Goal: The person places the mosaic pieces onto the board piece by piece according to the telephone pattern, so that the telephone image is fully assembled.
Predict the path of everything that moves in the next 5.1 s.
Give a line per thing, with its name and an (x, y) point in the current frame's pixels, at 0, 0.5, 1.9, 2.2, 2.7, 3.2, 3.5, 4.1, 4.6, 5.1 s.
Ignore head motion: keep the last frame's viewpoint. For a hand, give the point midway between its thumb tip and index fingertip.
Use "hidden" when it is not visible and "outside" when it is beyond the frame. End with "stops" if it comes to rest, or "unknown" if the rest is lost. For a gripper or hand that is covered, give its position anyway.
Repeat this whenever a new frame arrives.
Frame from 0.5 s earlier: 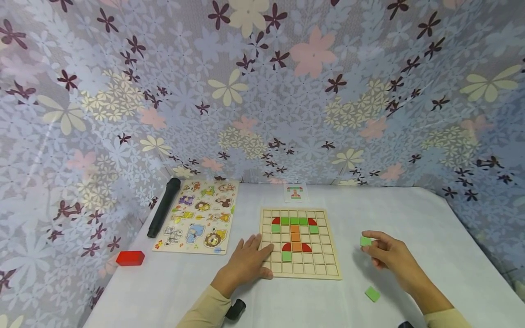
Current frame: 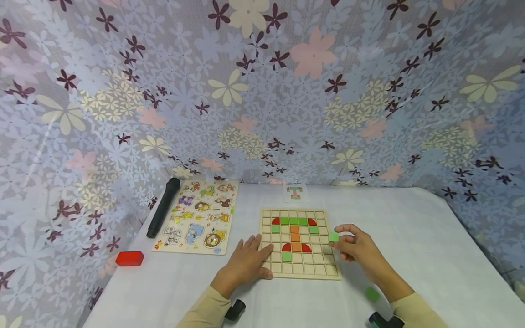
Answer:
green square mosaic tile: (334, 237) (301, 255) (297, 257) stops
green square mosaic tile: (372, 294) (372, 294) (372, 294) (372, 294) (372, 293) (373, 296) (377, 266) (339, 239) (312, 251) (308, 257)
right hand: (339, 235) (309, 254) (367, 269) (367, 280) (369, 289) (379, 293) (373, 262) (343, 238) (318, 250) (315, 257)

